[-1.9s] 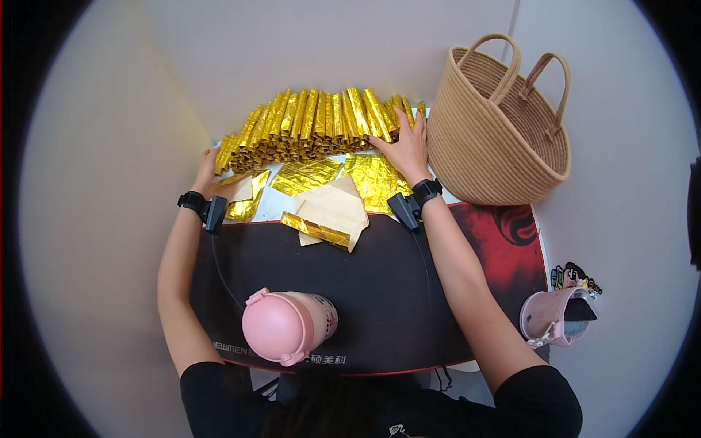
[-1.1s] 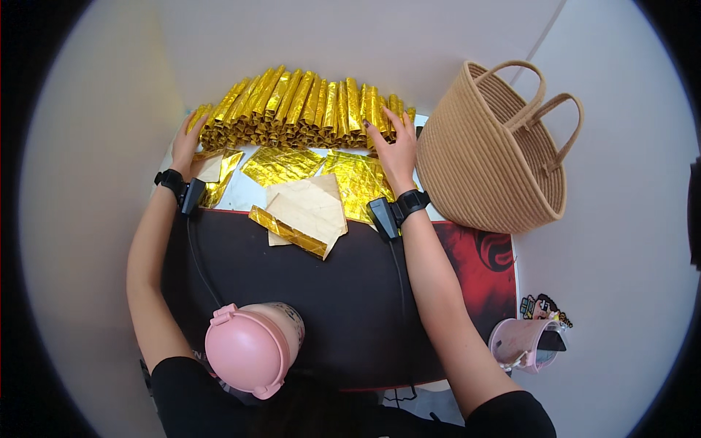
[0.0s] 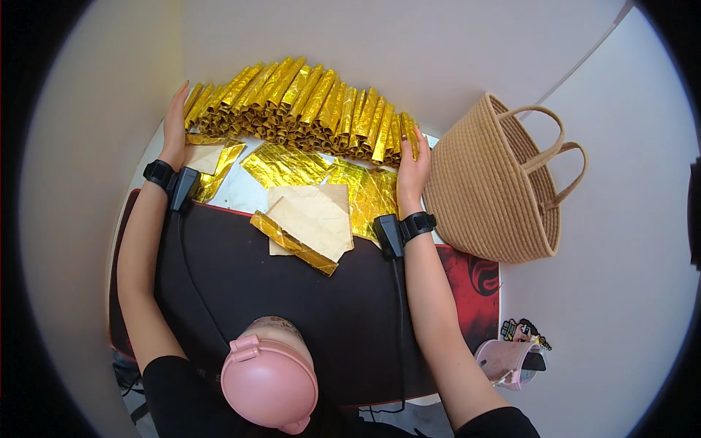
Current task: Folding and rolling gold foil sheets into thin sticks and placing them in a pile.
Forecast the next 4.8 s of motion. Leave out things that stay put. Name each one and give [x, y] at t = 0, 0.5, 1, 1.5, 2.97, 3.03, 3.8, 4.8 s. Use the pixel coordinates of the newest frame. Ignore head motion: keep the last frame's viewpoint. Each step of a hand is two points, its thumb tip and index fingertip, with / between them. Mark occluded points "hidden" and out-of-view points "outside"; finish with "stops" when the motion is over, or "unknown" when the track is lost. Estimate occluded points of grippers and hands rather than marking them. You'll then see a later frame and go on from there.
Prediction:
left hand: [185, 88]/[190, 82] [173, 96]/[181, 82] [185, 96]/[192, 86] [200, 98]/[206, 92] [237, 129]/[232, 82] [235, 125]/[230, 78] [262, 130]/[273, 127] [218, 147]/[211, 154]
right hand: [407, 140]/[414, 128] [394, 139]/[403, 125] [385, 140]/[393, 124] [373, 135]/[384, 117] [366, 142]/[379, 101] [367, 144]/[381, 102] [322, 136]/[315, 148] [287, 151]/[280, 149]

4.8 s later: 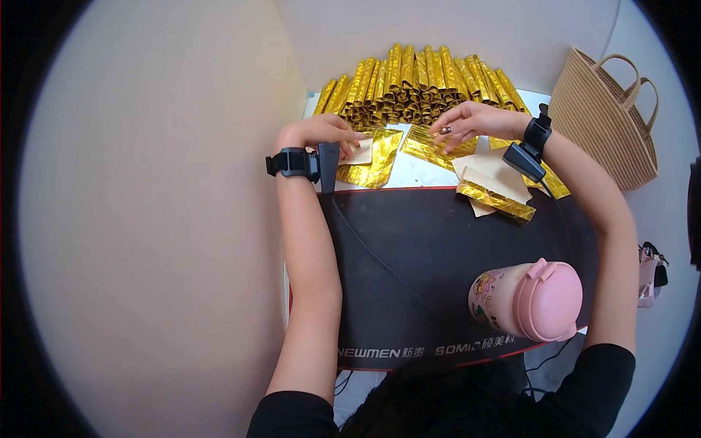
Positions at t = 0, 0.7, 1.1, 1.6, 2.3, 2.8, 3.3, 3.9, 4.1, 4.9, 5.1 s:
gold foil sheet with cream backing: [487, 168] [487, 168] [487, 168] [487, 168] [487, 168] [492, 168] [480, 146] [474, 129] [473, 130] [487, 166] [482, 163]
cream-backed foil sheet with folded gold edge: [496, 189] [496, 189] [496, 189] [496, 189] [496, 189] [496, 189] [476, 194] [419, 199] stops
left hand: [363, 138]/[352, 147] [337, 122]/[336, 123] [359, 135]/[372, 120] [348, 120]/[349, 115] [371, 136]/[367, 124] [423, 152]/[424, 122] [471, 208]/[485, 195] [429, 117]/[420, 103] [447, 111]/[441, 100] [460, 136]/[459, 129] [454, 133]/[456, 132]
right hand: [446, 125]/[432, 126] [484, 123]/[479, 81] [633, 187]/[644, 144] [615, 203]/[632, 175] [553, 176]/[563, 166] [504, 172]/[511, 169] [504, 148]/[506, 147] [510, 131]/[508, 136] [510, 135]/[506, 137] [522, 157]/[515, 151] [520, 155]/[515, 151]

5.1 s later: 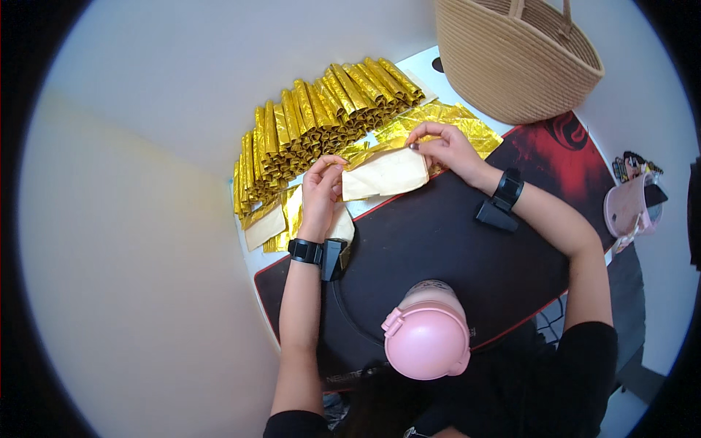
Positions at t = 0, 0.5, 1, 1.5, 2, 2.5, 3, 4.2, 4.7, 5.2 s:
gold foil sheet with cream backing: [384, 172] [384, 183] [387, 195] [378, 181] [382, 171] [390, 172] [389, 177] [395, 199] [415, 202] [401, 184]
left hand: [341, 163]/[344, 159] [357, 163]/[350, 158] [373, 177]/[375, 174] [360, 165]/[362, 161] [362, 166]/[362, 159] [373, 175]/[373, 158] [396, 194]/[377, 157] [375, 169]/[378, 161] [386, 176]/[384, 178] [372, 167]/[369, 153]
right hand: [416, 146]/[410, 144] [414, 161]/[401, 146] [413, 167]/[401, 158] [417, 199]/[395, 179] [412, 166]/[407, 165] [411, 154]/[411, 143] [409, 151]/[406, 138] [413, 160]/[401, 156] [412, 166]/[399, 155] [408, 184]/[388, 165]

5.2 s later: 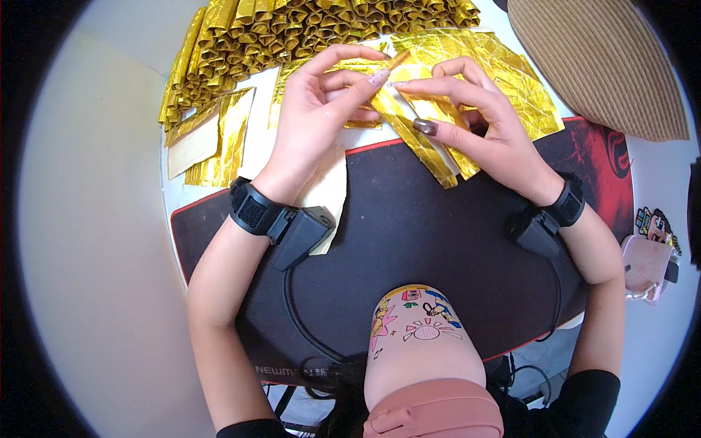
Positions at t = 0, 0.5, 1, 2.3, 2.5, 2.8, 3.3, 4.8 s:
gold foil sheet with cream backing: [422, 124] [414, 112] [415, 111] [404, 93] [406, 88] [406, 89] [405, 93] [380, 80]
left hand: [382, 82]/[381, 59] [366, 67]/[366, 51] [366, 68]/[366, 51] [352, 58]/[345, 41] [352, 59]/[346, 41] [352, 58]/[344, 39] [352, 58]/[342, 36] [430, 144]/[410, 84]
right hand: [435, 128]/[413, 86] [446, 179]/[425, 164] [443, 170]/[431, 166] [449, 121]/[433, 118] [451, 110]/[449, 102] [457, 107]/[452, 107] [457, 126]/[451, 122] [460, 86]/[454, 70]

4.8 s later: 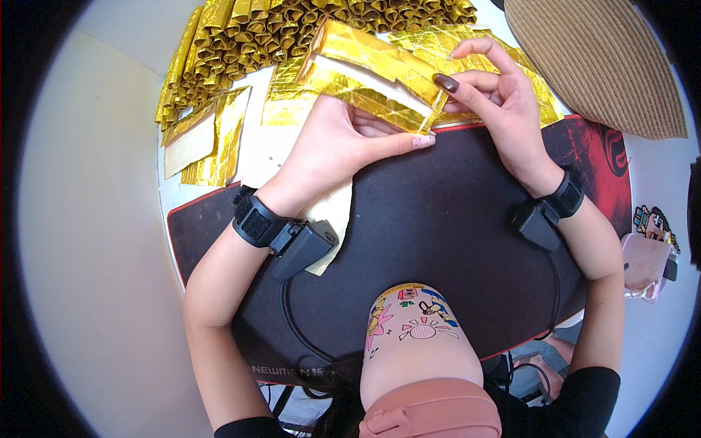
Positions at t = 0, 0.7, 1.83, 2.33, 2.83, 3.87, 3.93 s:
gold foil sheet with cream backing: [372, 77] [377, 49] [384, 73] [398, 75] [402, 88] stops
left hand: [423, 141]/[403, 81] [401, 94]/[391, 76] [346, 61]/[337, 54] [340, 58]/[346, 44] [347, 83]/[356, 61] [335, 79]/[349, 66] [338, 78]/[350, 63]
right hand: [453, 83]/[448, 67] [442, 94]/[444, 64] [450, 101]/[447, 60] [468, 72]/[457, 50] [471, 78]/[455, 61] [466, 83]/[451, 75] [465, 83]/[451, 74]

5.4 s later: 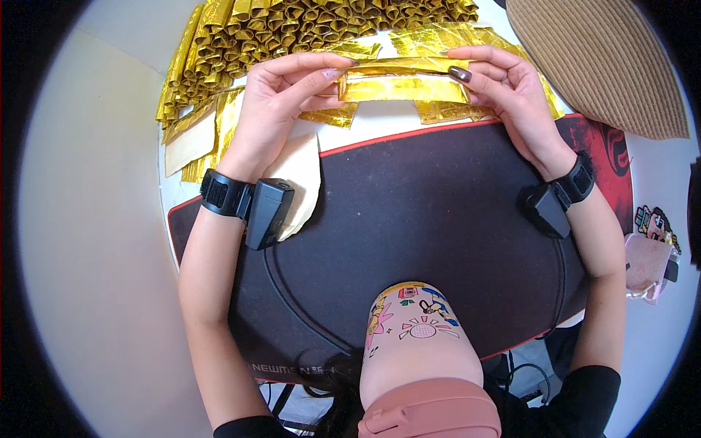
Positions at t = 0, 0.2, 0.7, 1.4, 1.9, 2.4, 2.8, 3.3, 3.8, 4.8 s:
gold foil sheet with cream backing: [403, 80] [403, 79] [403, 80] [403, 79] [399, 92] [399, 101] [399, 106] [401, 108] [402, 101] [394, 120]
left hand: [333, 71]/[345, 55] [329, 72]/[342, 59] [350, 81]/[357, 58] [340, 84]/[353, 74] [379, 100]/[391, 78] [388, 114]/[398, 89] [383, 117]/[395, 95] [390, 118]/[397, 101] [389, 116]/[396, 100] [399, 112]/[418, 95]
right hand: [467, 76]/[448, 55] [467, 78]/[449, 56] [469, 81]/[453, 63] [465, 80]/[446, 57] [455, 91]/[439, 70] [442, 105]/[425, 86] [442, 109]/[422, 94] [445, 107]/[425, 93] [449, 106]/[428, 69] [450, 103]/[443, 97]

